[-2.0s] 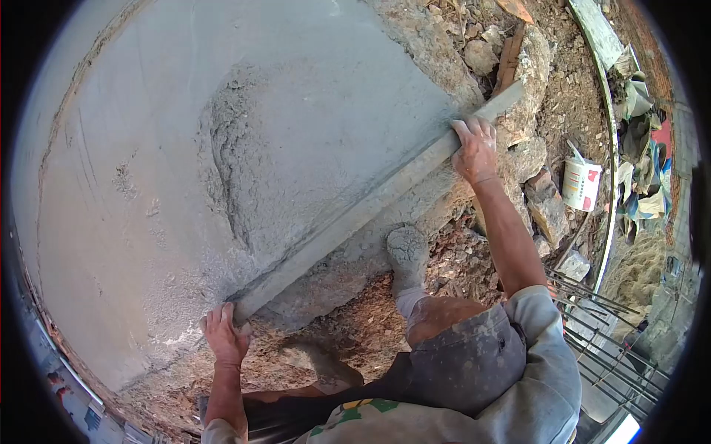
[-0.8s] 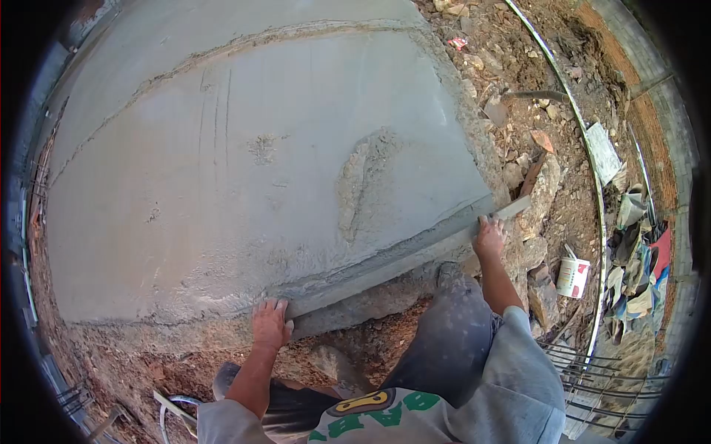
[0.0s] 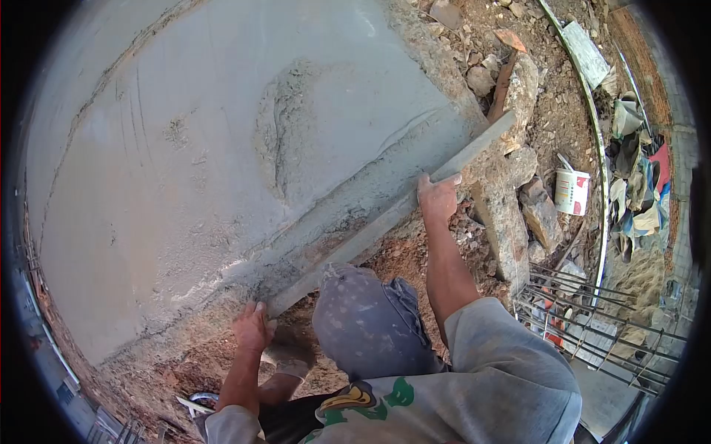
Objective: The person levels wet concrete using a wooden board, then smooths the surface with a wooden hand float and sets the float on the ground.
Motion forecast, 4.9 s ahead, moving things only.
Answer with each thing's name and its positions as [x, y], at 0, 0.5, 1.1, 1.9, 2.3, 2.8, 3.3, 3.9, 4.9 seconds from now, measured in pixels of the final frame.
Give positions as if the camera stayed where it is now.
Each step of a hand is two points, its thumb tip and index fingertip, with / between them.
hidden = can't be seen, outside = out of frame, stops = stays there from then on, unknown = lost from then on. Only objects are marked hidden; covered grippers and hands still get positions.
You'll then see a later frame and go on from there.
long wooden screed board: [398, 211] [359, 201] [338, 175] [320, 147] [317, 152] [309, 141] [305, 121] [308, 105] [295, 105]
left hand: [273, 325]/[262, 306] [242, 307]/[230, 290] [249, 301]/[235, 286] [259, 296]/[244, 281] [258, 301]/[241, 286] [270, 290]/[253, 281] [286, 275]/[267, 269] [305, 258]/[285, 249] [334, 262]/[312, 255]
right hand: [423, 178]/[457, 181] [397, 163]/[432, 171] [376, 126]/[409, 126] [345, 95]/[379, 89] [330, 117]/[369, 106] [319, 100]/[348, 92] [316, 78]/[343, 66] [315, 66]/[335, 59] [286, 71]/[303, 58]

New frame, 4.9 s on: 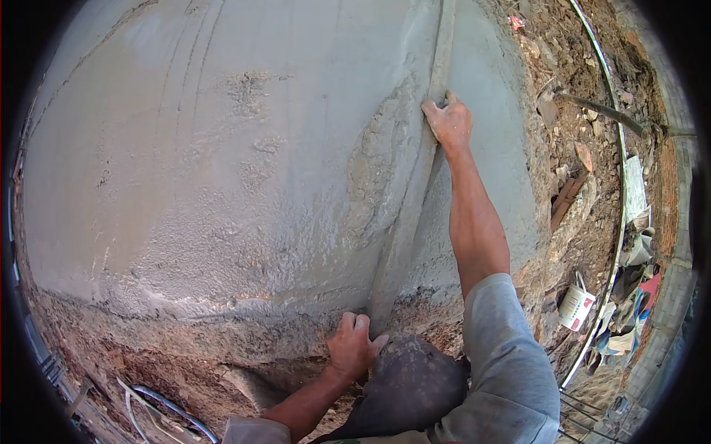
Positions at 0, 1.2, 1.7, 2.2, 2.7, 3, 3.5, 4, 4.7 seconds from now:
long wooden screed board: [425, 150] [366, 141] [320, 147] [265, 157] [228, 153] [213, 151] [181, 162] [152, 167] [158, 188]
left hand: [387, 338]/[365, 324] [387, 342]/[358, 330] [364, 349]/[335, 340] [327, 351]/[298, 345] [300, 349]/[274, 346] [290, 348]/[265, 346] [267, 342]/[242, 339] [227, 339]/[206, 338] [227, 336]/[205, 332]
right hand: [425, 100]/[442, 96] [360, 97]/[379, 84] [317, 98]/[336, 81] [258, 107]/[286, 86] [230, 108]/[255, 89] [219, 112]/[245, 88] [184, 114]/[204, 95] [151, 127]/[171, 107] [170, 192]/[182, 165]

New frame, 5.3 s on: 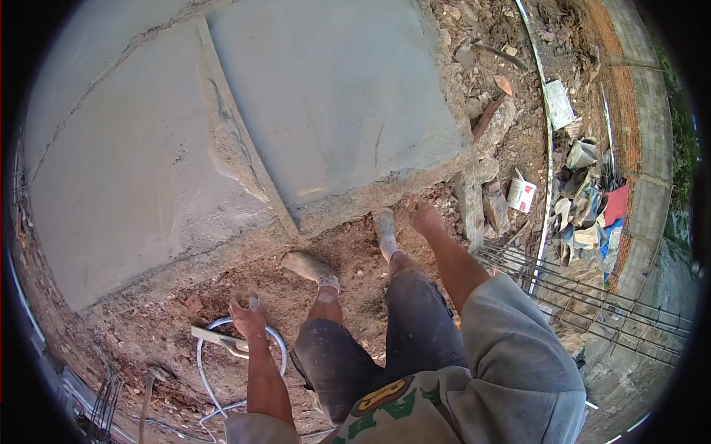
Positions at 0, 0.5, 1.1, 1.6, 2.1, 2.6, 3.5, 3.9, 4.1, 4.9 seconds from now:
long wooden screed board: [240, 131] [240, 131] [240, 131] [241, 131] [246, 123] [244, 129] [205, 153] [185, 165] [198, 159] [181, 171]
left hand: [252, 296]/[236, 296] [225, 303]/[213, 302] [264, 294]/[238, 292] [297, 223]/[275, 222] [288, 218]/[277, 225] [275, 226]/[266, 230] [235, 246]/[228, 250] [215, 261]/[209, 263] [197, 270]/[193, 271] [122, 295]/[121, 305]
right hand: [411, 213]/[418, 210] [408, 238]/[413, 233] [384, 224]/[390, 220] [273, 149]/[278, 140] [230, 118]/[243, 104] [225, 120]/[238, 108] [184, 145]/[196, 124] [164, 161]/[176, 141] [156, 171]/[165, 154] [138, 184]/[145, 172]

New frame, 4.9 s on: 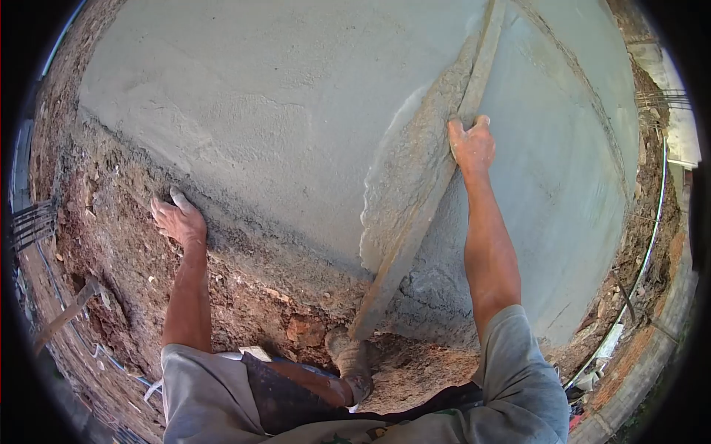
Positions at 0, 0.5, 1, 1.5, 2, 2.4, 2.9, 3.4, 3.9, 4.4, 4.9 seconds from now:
long wooden screed board: [448, 164] [432, 147] [388, 137] [372, 111] [359, 108] [350, 103] [326, 95] [296, 94] [258, 102] [240, 110] [223, 131]
right hand: [452, 124]/[474, 129] [430, 97]/[453, 103] [380, 73]/[408, 81] [350, 51]/[380, 52] [320, 51]/[350, 48] [307, 51]/[335, 45] [267, 53]/[295, 41] [226, 72]/[248, 50] [190, 98]/[206, 71] [176, 119]/[185, 82] [163, 139]/[168, 105]

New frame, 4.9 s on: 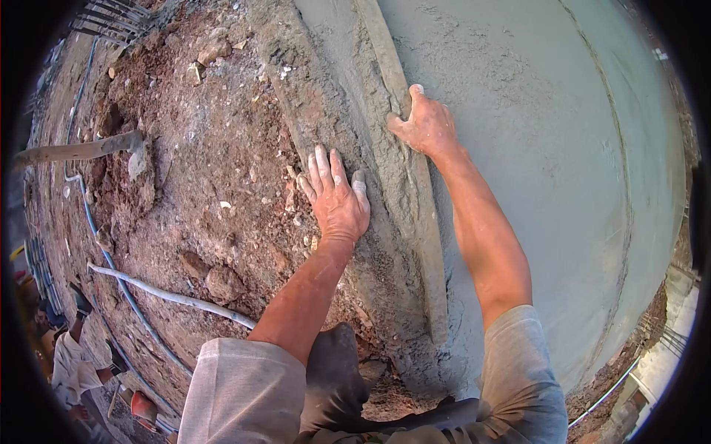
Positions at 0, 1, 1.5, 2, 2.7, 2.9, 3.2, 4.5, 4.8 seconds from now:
long wooden screed board: [411, 144] [427, 149] [365, 164] [392, 150] [364, 150] [378, 142] [431, 151] [541, 257] [541, 307]
right hand: [396, 121]/[419, 93] [406, 131]/[427, 105] [353, 160]/[373, 131] [374, 134]/[393, 106] [345, 128]/[366, 98] [360, 120]/[382, 91] [422, 124]/[450, 106] [564, 241]/[575, 245] [563, 298]/[569, 300]

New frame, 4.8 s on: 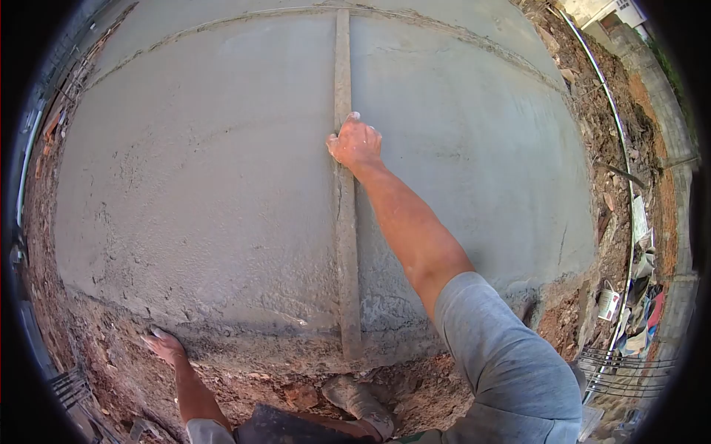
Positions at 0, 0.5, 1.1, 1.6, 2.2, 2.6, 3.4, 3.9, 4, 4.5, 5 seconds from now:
long wooden screed board: [344, 172] [442, 174] [519, 179] [543, 192] [553, 185] [564, 188] [574, 215] [574, 230] [574, 231] [573, 265] [567, 273]
left hand: [153, 326]/[141, 333] [183, 358]/[164, 357] [274, 409]/[246, 407] [421, 410]/[397, 412] [548, 295]/[526, 284] [549, 288]/[537, 277] [530, 287]/[526, 269] [526, 286]/[524, 265] [526, 285]/[523, 264] [525, 297]/[523, 278] [517, 310]/[516, 290]
right hand: [337, 137]/[356, 122] [441, 138]/[457, 129] [521, 155]/[527, 149] [545, 167]/[552, 160] [553, 163]/[558, 157] [564, 166]/[570, 163] [577, 203]/[582, 210] [576, 217]/[583, 226] [576, 218]/[583, 228] [569, 268]/[573, 271] [570, 268]/[573, 274]

